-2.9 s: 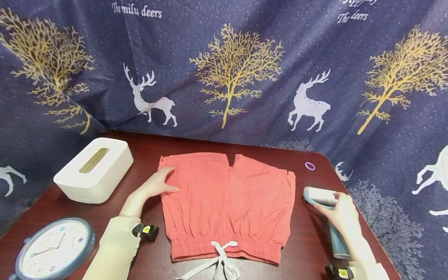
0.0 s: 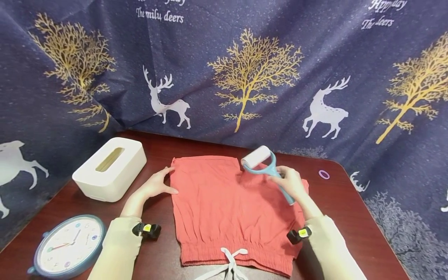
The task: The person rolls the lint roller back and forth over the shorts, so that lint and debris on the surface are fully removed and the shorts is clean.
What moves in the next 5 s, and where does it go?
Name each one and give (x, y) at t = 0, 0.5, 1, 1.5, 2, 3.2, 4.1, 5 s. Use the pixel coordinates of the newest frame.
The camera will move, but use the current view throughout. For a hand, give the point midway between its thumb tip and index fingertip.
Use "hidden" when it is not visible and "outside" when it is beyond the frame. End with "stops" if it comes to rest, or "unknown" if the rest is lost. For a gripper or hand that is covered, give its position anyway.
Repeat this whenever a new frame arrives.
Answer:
blue lint roller with white roll: (270, 170) (231, 164) (207, 169) (201, 171) (201, 172) (204, 172) (210, 172) (217, 173)
right hand: (271, 174) (232, 168) (208, 172) (202, 174) (202, 175) (205, 174) (212, 174) (219, 176)

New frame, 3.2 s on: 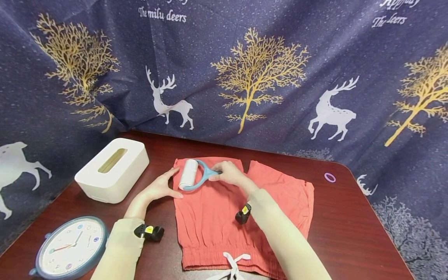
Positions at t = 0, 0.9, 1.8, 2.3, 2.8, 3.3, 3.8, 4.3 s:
blue lint roller with white roll: (206, 173) (213, 174) (220, 175) (227, 176) (236, 178) (251, 180) (260, 182) (269, 184)
right hand: (208, 175) (215, 176) (222, 178) (229, 180) (238, 180) (253, 183) (263, 185) (271, 187)

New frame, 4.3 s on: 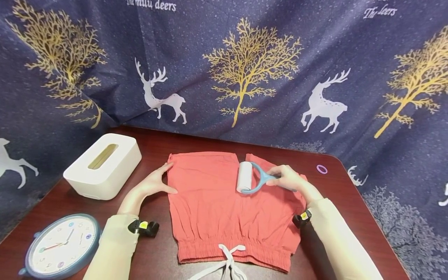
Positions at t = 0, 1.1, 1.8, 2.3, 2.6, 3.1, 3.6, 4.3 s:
blue lint roller with white roll: (263, 178) (285, 183) (305, 190) (314, 195) (318, 197) (324, 200) (326, 197) (315, 191)
right hand: (265, 181) (287, 187) (307, 194) (317, 199) (321, 202) (327, 205) (330, 201) (318, 195)

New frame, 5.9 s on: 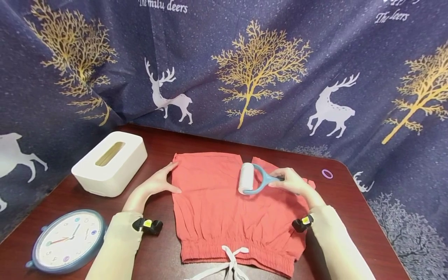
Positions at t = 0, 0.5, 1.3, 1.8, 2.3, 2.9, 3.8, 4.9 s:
blue lint roller with white roll: (266, 179) (259, 178) (250, 174) (243, 170) (228, 170) (209, 171) (201, 171) (207, 182)
right hand: (268, 182) (260, 181) (252, 177) (245, 173) (230, 173) (211, 173) (204, 173) (209, 184)

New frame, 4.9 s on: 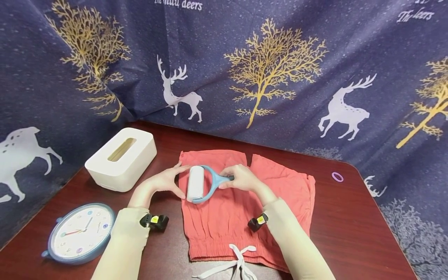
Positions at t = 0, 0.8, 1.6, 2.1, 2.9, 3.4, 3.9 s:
blue lint roller with white roll: (216, 180) (219, 191) (221, 193) (228, 194) (252, 198) (260, 199) (269, 203)
right hand: (218, 183) (221, 194) (223, 197) (231, 198) (255, 203) (263, 206) (272, 208)

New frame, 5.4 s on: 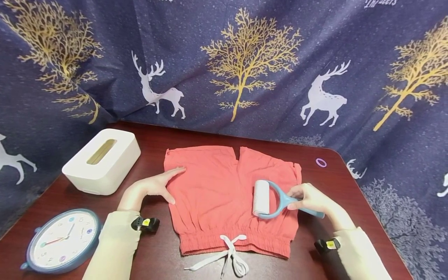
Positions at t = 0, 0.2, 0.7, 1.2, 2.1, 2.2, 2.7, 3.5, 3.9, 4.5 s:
blue lint roller with white roll: (283, 201) (291, 204) (298, 205) (302, 207) (309, 210) (311, 211) (310, 208) (308, 201) (298, 197) (280, 191)
right hand: (287, 206) (293, 208) (301, 210) (303, 210) (311, 214) (312, 214) (312, 212) (309, 205) (299, 200) (281, 196)

